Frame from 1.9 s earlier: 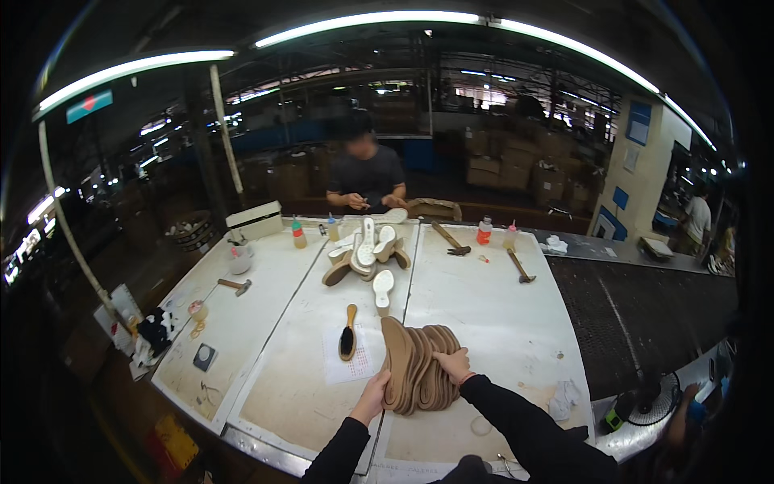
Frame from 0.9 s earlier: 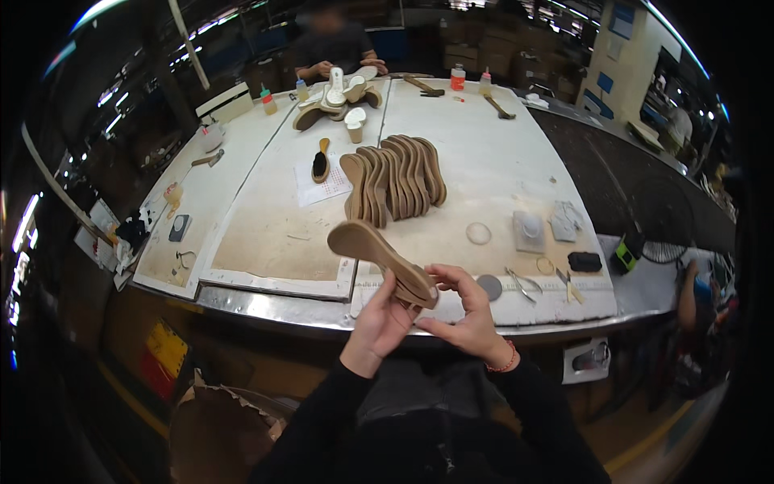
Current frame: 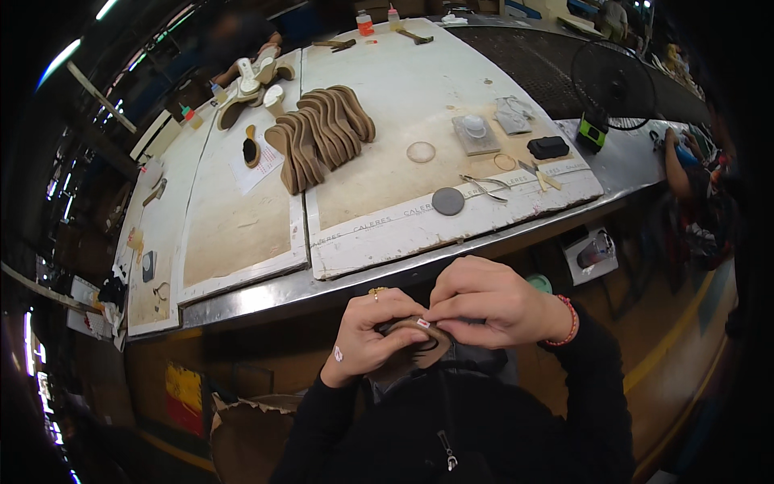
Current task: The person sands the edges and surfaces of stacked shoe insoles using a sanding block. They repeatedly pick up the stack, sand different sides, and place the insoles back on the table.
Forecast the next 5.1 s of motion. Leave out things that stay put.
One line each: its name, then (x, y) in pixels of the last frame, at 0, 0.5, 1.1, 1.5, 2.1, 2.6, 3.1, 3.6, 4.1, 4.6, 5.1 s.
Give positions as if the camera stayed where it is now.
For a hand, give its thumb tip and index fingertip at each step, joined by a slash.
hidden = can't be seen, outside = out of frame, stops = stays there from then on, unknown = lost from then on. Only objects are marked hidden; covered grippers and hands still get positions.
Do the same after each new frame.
brown shoe insole: (414, 345) (414, 349) (420, 322) (392, 314) (398, 324) (398, 326) (396, 324) (394, 334) (391, 335) stops
thin wooden-handled applicator: (527, 167) (527, 167) (527, 167) (540, 165) (496, 121) (497, 126) (504, 119) (403, 270) (394, 297) (399, 300) (409, 305)
left hand: (427, 336)/(426, 313) (436, 339)/(435, 320) (434, 319)/(426, 299) (403, 311)/(395, 294) (408, 321)/(403, 308) (410, 322)/(402, 309) (402, 322)/(394, 309) (407, 342)/(396, 323) (409, 342)/(397, 326) (406, 345)/(394, 331) (407, 354)/(394, 344)
right hand: (444, 330)/(436, 316) (457, 293)/(461, 287) (549, 197)/(552, 197) (538, 176)/(545, 177) (490, 129)/(491, 130) (487, 133)/(489, 134) (498, 124)/(497, 125) (435, 299)/(432, 293) (414, 330)/(414, 321) (414, 331)/(415, 326) (416, 339)/(419, 334)

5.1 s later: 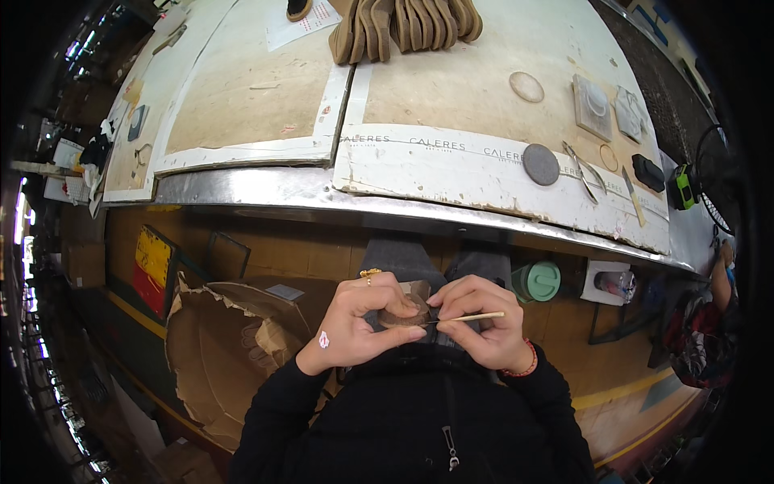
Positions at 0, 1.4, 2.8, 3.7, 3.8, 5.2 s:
brown shoe insole: (406, 307) (407, 305) (343, 98) (472, 179) (463, 182) (337, 27)
thin wooden-handled applicator: (474, 317) (516, 257) (624, 101) (621, 157) stops
left hand: (420, 334)/(409, 316) (415, 321)/(421, 300) (336, 161)/(318, 146) (430, 245)/(422, 192) (427, 233)/(422, 185) (372, 19)/(338, 13)
right hand: (439, 323)/(446, 320) (499, 254)/(492, 245) (606, 108)/(612, 102) (504, 168)/(509, 136) (492, 168)/(497, 133) (473, 185)/(476, 178)

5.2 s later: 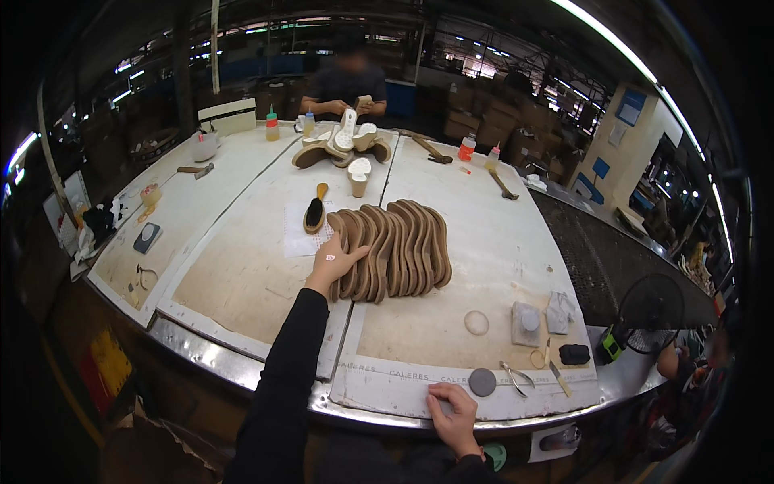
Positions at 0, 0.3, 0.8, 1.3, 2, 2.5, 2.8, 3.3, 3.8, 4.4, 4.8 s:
stack of brown insoles: (353, 254) (351, 251) (342, 250) (339, 248) (372, 305) (391, 346) (399, 350) (400, 366) (466, 374) (445, 416) (424, 427)
left hand: (367, 250)/(340, 233) (367, 268)/(342, 227) (358, 260)/(352, 224) (354, 259)/(347, 227) (377, 331)/(353, 277) (364, 357)/(377, 340) (378, 330)/(379, 324) (391, 349)/(382, 332) (434, 427)/(418, 308) (445, 455)/(427, 374) (420, 479)/(403, 385)
right hand: (429, 397)/(432, 392) (428, 398)/(429, 394) (451, 302)/(460, 282) (435, 256)/(447, 250) (468, 340)/(475, 328) (384, 382)/(430, 333) (391, 391)/(406, 347) (372, 425)/(376, 392) (450, 418)/(484, 334) (464, 458)/(466, 373) (467, 421)/(473, 394)

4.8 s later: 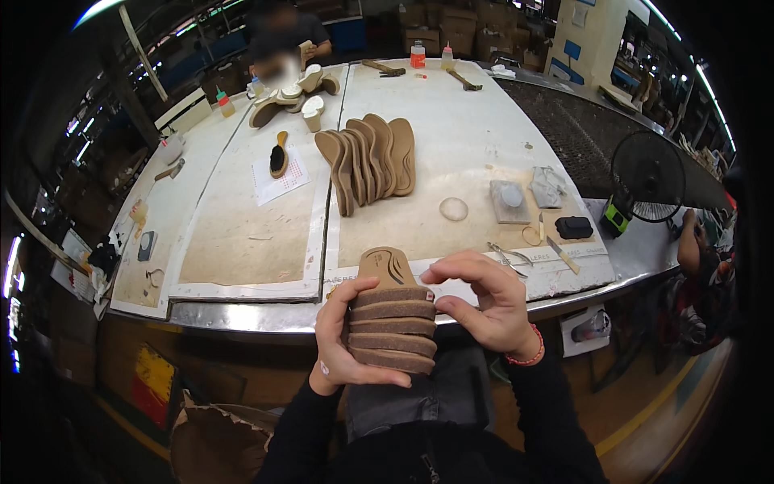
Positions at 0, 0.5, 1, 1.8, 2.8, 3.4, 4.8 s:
stack of brown insoles: (392, 317) (385, 339) (387, 340) (397, 342) (397, 354) (391, 334) (394, 262)
round gray sanding disc: (473, 268) (473, 268) (473, 268) (473, 268) (473, 268) (473, 268) (496, 273)
left hand: (407, 378)/(370, 280) (394, 417)/(369, 327) (395, 421)/(372, 338) (408, 421)/(389, 342) (420, 413)/(385, 384) (417, 399)/(364, 329) (441, 312)/(456, 252)
right hand: (439, 305)/(433, 272) (425, 364)/(418, 321) (429, 363)/(418, 359) (494, 317)/(494, 313) (556, 288)/(564, 284) (533, 268)/(535, 260) (491, 281)/(491, 277)

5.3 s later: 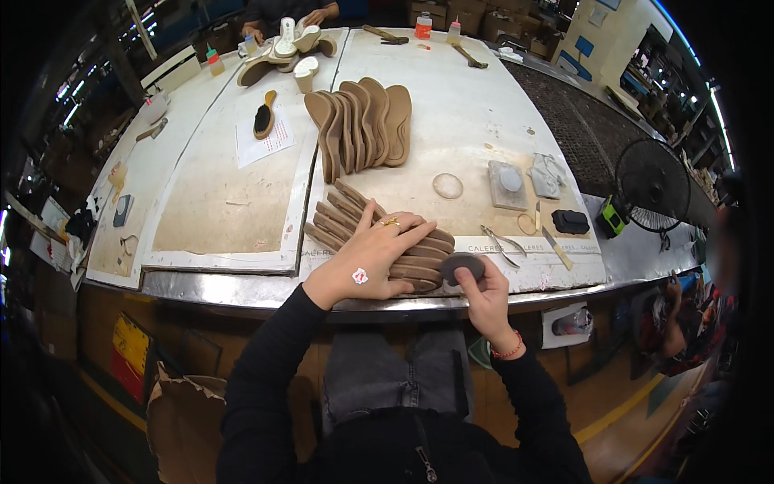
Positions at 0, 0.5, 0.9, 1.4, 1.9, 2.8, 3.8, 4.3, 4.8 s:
round gray sanding disc: (462, 269) (459, 257) (451, 276) (421, 268) (413, 256) (466, 266) (476, 267) (471, 263) (466, 273)
left hand: (406, 290)/(433, 223) (434, 289)/(425, 228) (433, 289)/(423, 233) (427, 289)/(417, 233) (426, 288)/(417, 234) (430, 290)/(419, 234) (430, 290)/(418, 192) (431, 290)/(426, 221) (428, 290)/(422, 233)
right hand: (460, 270)/(456, 261) (450, 261)/(451, 250) (444, 285)/(448, 276) (424, 275)/(429, 268) (422, 265)/(426, 258) (462, 272)/(468, 265) (474, 272)/(483, 267) (470, 267)/(476, 259) (463, 277)/(469, 271)

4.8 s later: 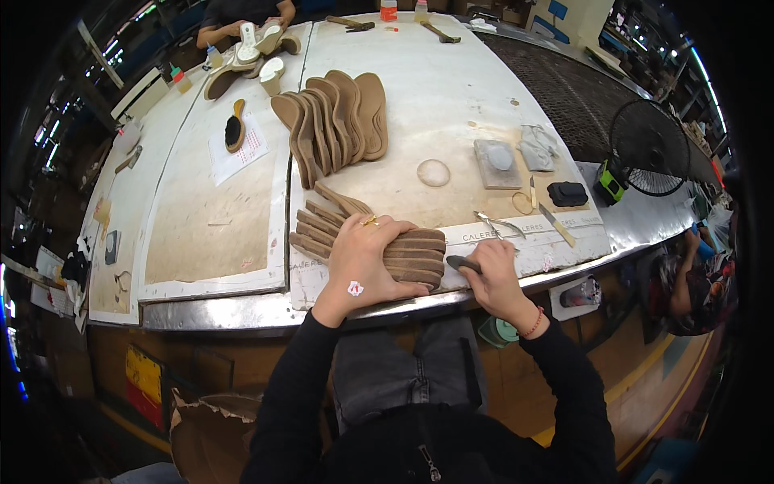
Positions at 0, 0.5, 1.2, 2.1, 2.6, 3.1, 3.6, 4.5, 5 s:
round gray sanding disc: (463, 264) (463, 270) (434, 265) (434, 264) (437, 265) (444, 274) (411, 234) (451, 231) (439, 231)
right hand: (460, 269)/(466, 263) (460, 274)/(467, 266) (435, 276)/(444, 266) (440, 273)/(450, 267) (434, 277)/(442, 270) (440, 281)/(448, 274) (418, 245)/(429, 235) (449, 246)/(457, 237) (441, 242)/(449, 233)

